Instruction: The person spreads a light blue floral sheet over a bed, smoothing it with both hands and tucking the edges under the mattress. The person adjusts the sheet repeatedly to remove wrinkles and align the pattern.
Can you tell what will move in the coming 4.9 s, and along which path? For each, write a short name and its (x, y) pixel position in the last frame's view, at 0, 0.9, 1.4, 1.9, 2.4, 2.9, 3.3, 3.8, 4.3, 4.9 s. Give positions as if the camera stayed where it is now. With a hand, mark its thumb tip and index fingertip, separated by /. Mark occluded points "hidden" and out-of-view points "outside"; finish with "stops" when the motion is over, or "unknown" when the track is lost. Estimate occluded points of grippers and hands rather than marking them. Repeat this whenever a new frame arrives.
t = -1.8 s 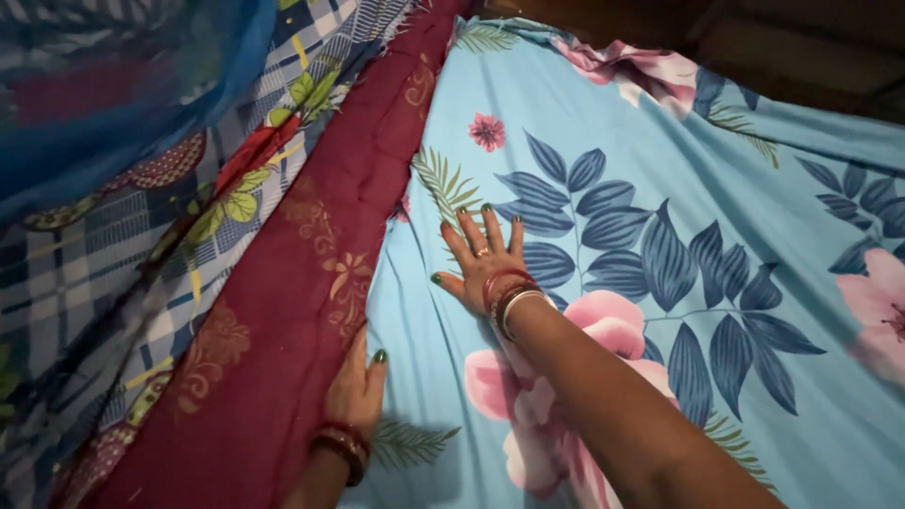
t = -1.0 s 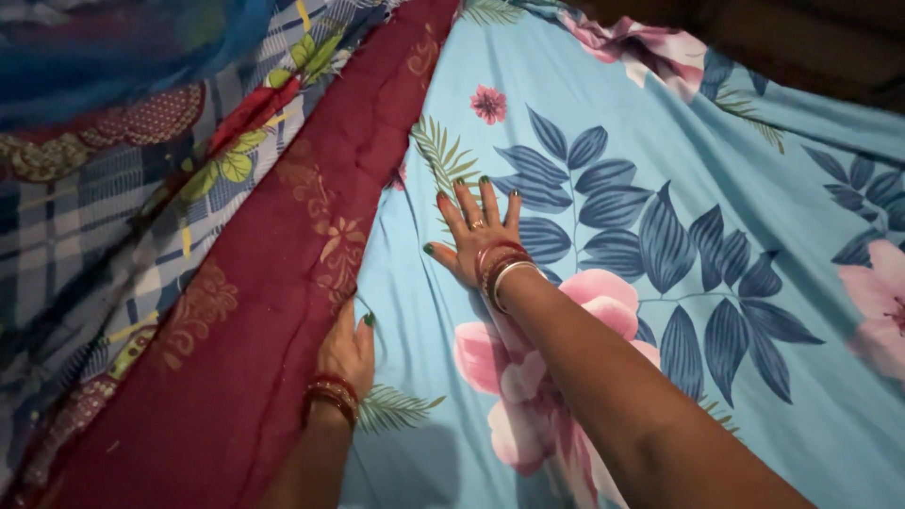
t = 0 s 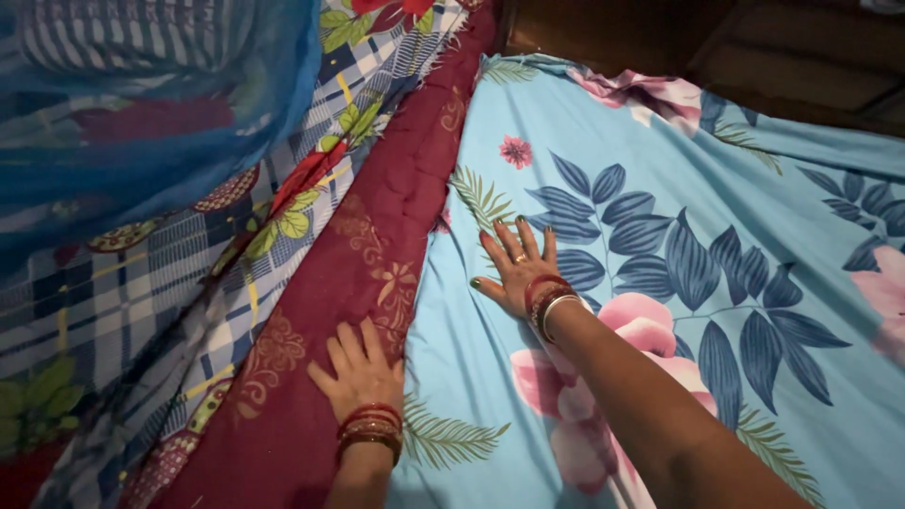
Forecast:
light blue floral bedsheet: (658, 271) (648, 267) (638, 269) (637, 267) (637, 267) (637, 267) (639, 276) (638, 279) (661, 274) (673, 298)
maroon mattress with gold print: (353, 262) (370, 262) (367, 258) (365, 262) (368, 271) (372, 283) (362, 281) (359, 266) (355, 252) (352, 232)
left hand: (401, 364)/(362, 319) (361, 331)/(338, 319) (357, 333)/(338, 323) (359, 339)/(338, 324) (376, 355)/(355, 347) (386, 382)/(364, 366) (393, 372)/(377, 322) (412, 315)/(398, 291) (451, 291)/(428, 247) (455, 276)/(438, 241)
right hand: (476, 283)/(485, 236) (409, 327)/(416, 291) (400, 267)/(425, 259) (384, 183)/(440, 197) (409, 204)/(425, 192) (411, 235)/(444, 208) (409, 252)/(424, 227) (423, 257)/(426, 223) (544, 200)/(540, 181) (600, 199)/(618, 162)

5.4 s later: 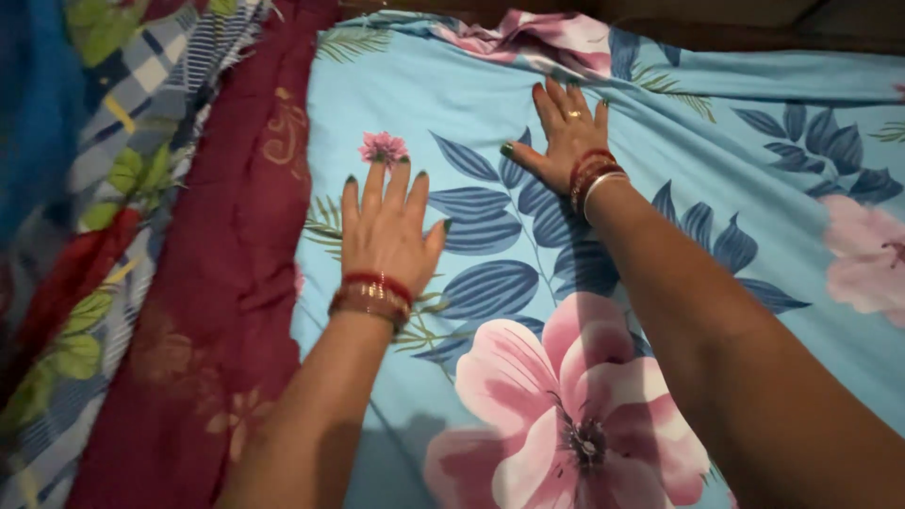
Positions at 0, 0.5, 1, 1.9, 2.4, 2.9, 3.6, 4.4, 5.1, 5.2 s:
light blue floral bedsheet: (594, 276) (569, 258) (556, 230) (565, 195) (568, 186) (573, 163) (599, 146) (752, 151) (719, 179) (717, 177)
left hand: (439, 223)/(418, 176) (438, 143)/(400, 84) (428, 79)/(381, 24) (402, 48)/(376, 10) (399, 48)/(379, 10) (393, 46)/(375, 6) (395, 54)/(378, 14) (395, 48)/(379, 1) stops
right hand: (509, 151)/(540, 87) (513, 96)/(556, 49) (517, 83)/(558, 50) (540, 64)/(574, 43) (543, 63)/(557, 50) (536, 60)/(552, 46) (535, 65)/(556, 43) (587, 129)/(604, 98) (585, 143)/(605, 127) (589, 145)/(610, 133)

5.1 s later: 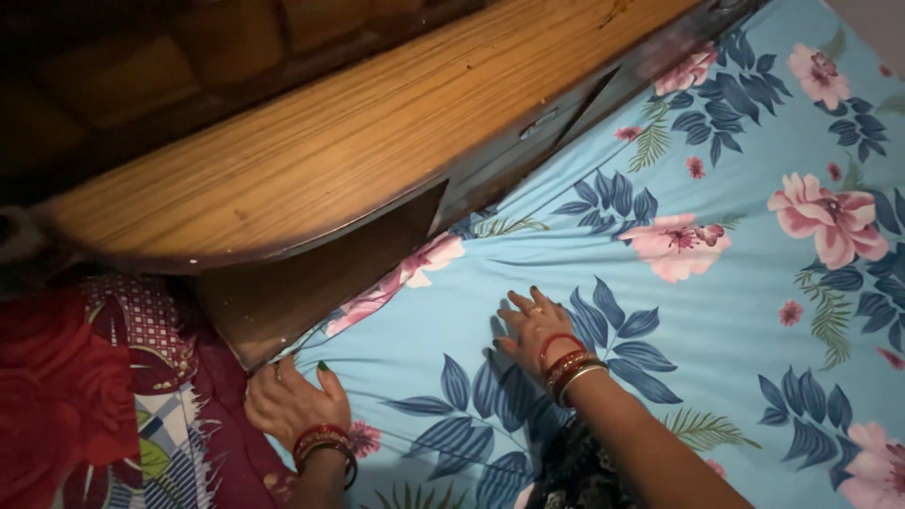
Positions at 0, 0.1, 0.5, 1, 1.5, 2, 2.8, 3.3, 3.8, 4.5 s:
light blue floral bedsheet: (594, 318) (592, 317) (585, 325) (576, 365) (587, 290) (574, 266) (553, 273) (568, 289) (565, 280) (560, 274)
left hand: (322, 369)/(286, 356) (321, 369)/(286, 356) (318, 369)/(283, 358) (321, 369)/(285, 357) (322, 363)/(294, 346) (325, 364)/(291, 350) (323, 366)/(290, 353) (419, 326)/(387, 311) (488, 263)/(456, 235) (495, 263)/(471, 232)
right hand: (503, 342)/(503, 312) (507, 343)/(508, 313) (504, 346)/(507, 314) (528, 299)/(535, 267) (557, 212)/(537, 188) (527, 185)/(521, 177) (536, 209)/(523, 184) (540, 179)/(542, 173) (532, 215)/(526, 196) (503, 223)/(512, 202)

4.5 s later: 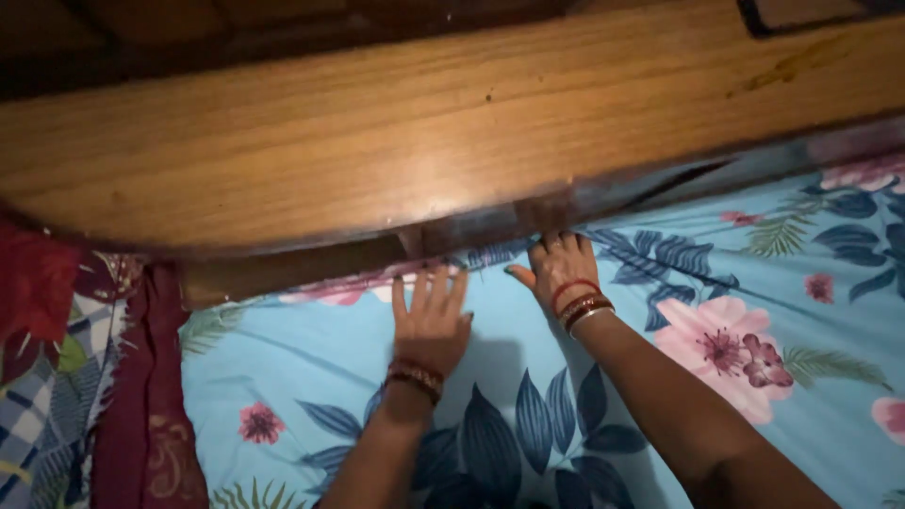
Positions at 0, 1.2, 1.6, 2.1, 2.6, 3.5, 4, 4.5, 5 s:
light blue floral bedsheet: (537, 361) (518, 379) (508, 385) (501, 381) (499, 383) (521, 382) (522, 391) (479, 390) (449, 384)
thin yellow pen: (785, 69) (785, 69) (785, 69) (785, 69) (785, 69) (785, 69) (709, 106) (631, 144) (310, 287)
left hand: (470, 314)/(458, 268) (433, 330)/(416, 286) (432, 312)/(395, 264) (410, 303)/(397, 262) (347, 319)/(311, 284) (375, 332)/(347, 287) (374, 330)/(346, 280) (293, 333)/(252, 301) (293, 330)/(249, 298)
right hand: (509, 270)/(535, 249) (457, 283)/(469, 252) (456, 285)/(461, 254) (425, 296)/(416, 265) (419, 293)/(416, 262) (377, 319)/(377, 300) unknown

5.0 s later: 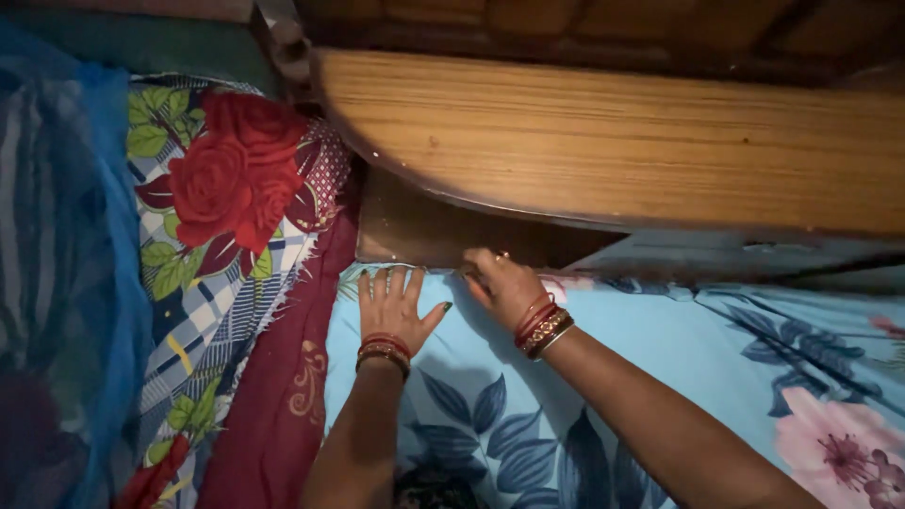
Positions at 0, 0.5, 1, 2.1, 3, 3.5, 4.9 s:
light blue floral bedsheet: (594, 396) (589, 386) (585, 389) (577, 382) (574, 379) (579, 383) (595, 395)
thin yellow pen: (464, 271) (439, 268) (437, 263) (403, 261) (389, 262) (372, 261) (496, 275)
left hand: (446, 305)/(418, 265) (440, 305)/(416, 263) (411, 294)/(379, 263) (403, 293)/(380, 262) (388, 286)/(374, 262) (387, 294)/(377, 263) (452, 302)/(434, 266)
right hand: (469, 279)/(472, 254) (462, 282)/(459, 275) (456, 275)/(454, 268) (418, 277)/(416, 269) (400, 278)/(397, 268) (392, 281)/(385, 271) (503, 280)/(510, 274)

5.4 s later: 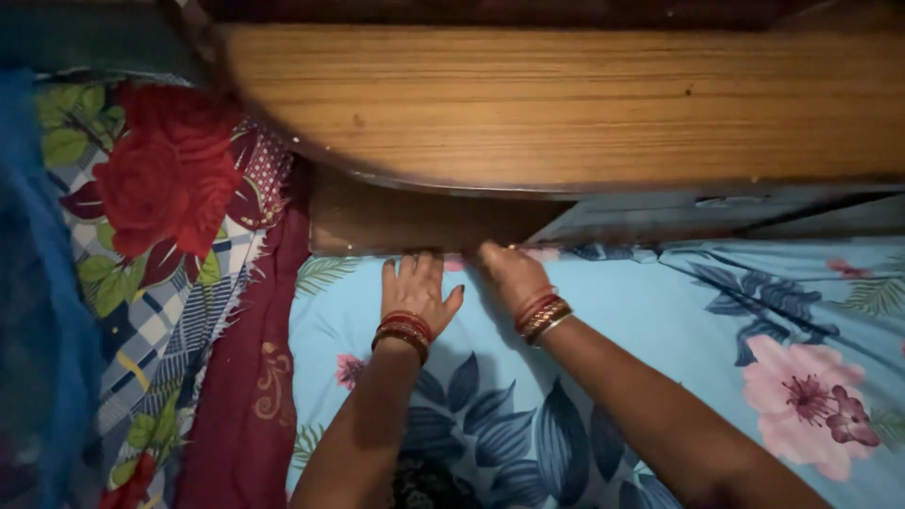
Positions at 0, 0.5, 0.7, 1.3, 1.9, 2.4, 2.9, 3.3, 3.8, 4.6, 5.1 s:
light blue floral bedsheet: (580, 375) (600, 370) (604, 371) (618, 374) (624, 375) (629, 371) (638, 374) (638, 373) (642, 373) stops
thin yellow pen: (477, 254) (511, 250) (503, 250) (544, 249) (573, 251) (614, 251) (661, 252) (669, 251) (717, 254) (681, 250) (695, 250)
left hand: (457, 289)/(434, 254) (484, 286)/(463, 250) (506, 295)/(488, 255) (546, 294)/(530, 247) (568, 290)/(561, 257) (592, 286)/(571, 247) (614, 291)/(608, 252) (630, 287)/(618, 245) (645, 283)/(637, 251) (640, 306)/(639, 258) (636, 301)/(628, 255)
right hand: (487, 263)/(486, 257) (522, 263)/(523, 258) (515, 264)/(519, 258) (551, 266)/(559, 259) (575, 263)/(583, 255) (626, 270)/(625, 259) (670, 263)/(675, 257) (679, 268)/(683, 257) (718, 262)/(730, 257) (692, 272)/(694, 256) (705, 260)/(714, 254)

